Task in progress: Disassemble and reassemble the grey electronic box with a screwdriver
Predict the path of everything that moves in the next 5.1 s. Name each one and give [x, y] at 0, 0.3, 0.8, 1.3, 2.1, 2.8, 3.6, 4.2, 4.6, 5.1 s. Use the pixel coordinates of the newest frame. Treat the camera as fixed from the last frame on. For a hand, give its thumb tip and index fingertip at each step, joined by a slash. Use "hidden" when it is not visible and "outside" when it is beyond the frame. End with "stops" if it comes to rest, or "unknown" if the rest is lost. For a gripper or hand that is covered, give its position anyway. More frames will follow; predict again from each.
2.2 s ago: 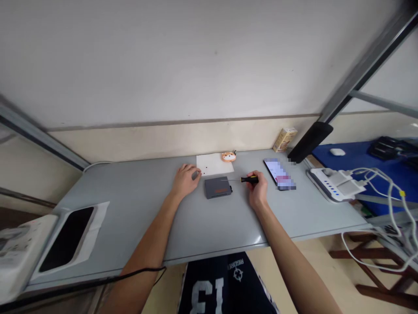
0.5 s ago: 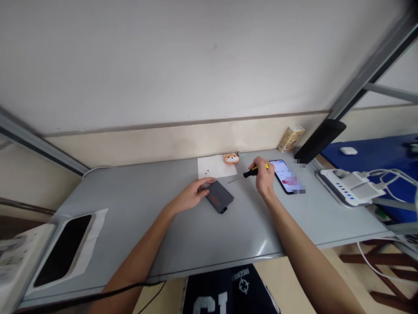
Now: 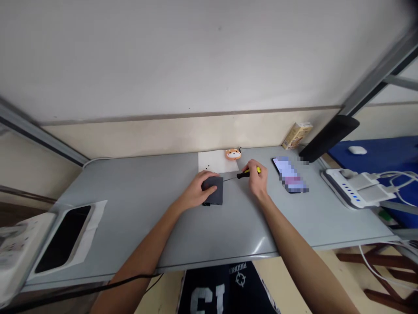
black and yellow screwdriver: [244, 174] [246, 175] [238, 186] [244, 178] [248, 173] [249, 177] [254, 182] [247, 183] [244, 182] [232, 172]
grey box top cover with orange lettering: [214, 190] [213, 189] [215, 189] [216, 187] [208, 188] [213, 194] [221, 190] [236, 186] [241, 186] [238, 188]
left hand: [215, 187]/[219, 178] [211, 184]/[217, 178] [215, 185]/[220, 185] [222, 192]/[222, 194] [202, 163]/[203, 162] [213, 190]/[211, 173] [217, 202]/[217, 182] [214, 203]/[217, 179] [216, 202]/[219, 184] [219, 200]/[222, 190]
right hand: [251, 163]/[244, 173] [252, 164]/[247, 175] [240, 171]/[237, 185] [249, 165]/[244, 175] [253, 163]/[249, 170] [255, 163]/[250, 173] [260, 170]/[252, 183] [255, 168]/[248, 181] [254, 168]/[246, 181] [229, 164]/[232, 165]

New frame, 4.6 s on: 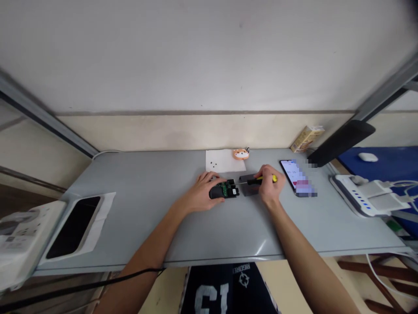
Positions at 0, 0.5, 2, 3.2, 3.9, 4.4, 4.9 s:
black and yellow screwdriver: [255, 181] [243, 171] [244, 164] stops
right hand: [265, 169]/[257, 181] [240, 163]/[243, 164] [255, 149]/[246, 158] [258, 147]/[249, 158] [255, 149]/[246, 151] [255, 149]/[247, 157] [254, 150]/[248, 156]

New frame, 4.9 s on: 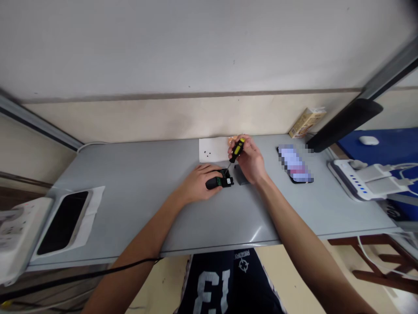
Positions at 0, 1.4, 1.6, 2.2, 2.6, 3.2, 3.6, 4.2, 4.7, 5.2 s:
right hand: [247, 137]/[241, 143] [253, 138]/[239, 155] [252, 137]/[239, 155] [249, 139]/[239, 156] [251, 138]/[239, 157] [253, 137]/[239, 157] [250, 137]/[239, 150] [251, 136]/[242, 144] [247, 138]/[239, 142] [248, 138]/[244, 146]

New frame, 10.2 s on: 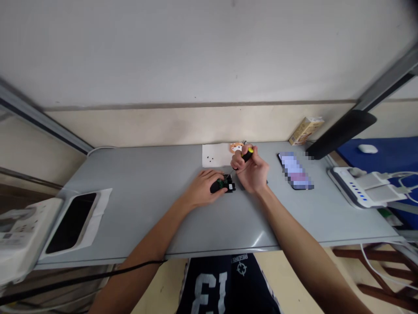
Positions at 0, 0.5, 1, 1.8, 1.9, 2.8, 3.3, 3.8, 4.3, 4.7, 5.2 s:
black and yellow screwdriver: [246, 157] [239, 163] [234, 167] [262, 151] [268, 149] [277, 147] [255, 162] [245, 167] [250, 162] [249, 165] [248, 168]
green circuit board: [226, 183] [225, 184] [224, 184] [225, 184] [224, 182] [226, 182] [231, 197] [227, 202] stops
left hand: [225, 189]/[225, 182] [214, 180]/[218, 182] [214, 181]/[218, 182] [222, 176]/[220, 177] [224, 167]/[223, 168] [230, 192]/[231, 175] [235, 207]/[241, 186] [211, 182]/[212, 176] [206, 176]/[206, 175] [203, 167]/[207, 167] [202, 168]/[206, 168]
right hand: [256, 144]/[246, 155] [247, 147]/[239, 162] [238, 153]/[233, 167] [267, 142]/[264, 149] [273, 141]/[270, 146] [288, 136]/[276, 143] [249, 169]/[245, 161] [237, 170]/[236, 164] [243, 160]/[238, 157] [241, 161]/[237, 163] [241, 161]/[236, 164]

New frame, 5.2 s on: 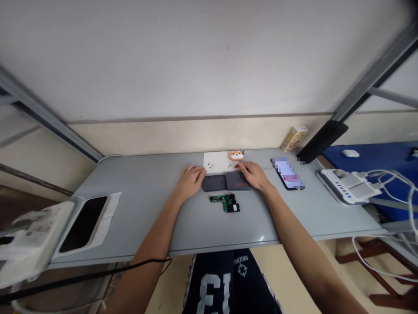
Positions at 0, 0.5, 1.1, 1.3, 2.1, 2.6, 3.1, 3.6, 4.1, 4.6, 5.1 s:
left hand: [205, 172]/[208, 172] [208, 181]/[210, 178] [205, 178]/[208, 176] [207, 178]/[209, 171] [213, 187]/[215, 179] [230, 201]/[231, 196] [213, 178]/[216, 177] [204, 177]/[207, 176] [200, 174]/[203, 173] stops
right hand: [240, 165]/[235, 168] [238, 178]/[237, 172] [238, 174]/[238, 173] [239, 173]/[237, 172] stops

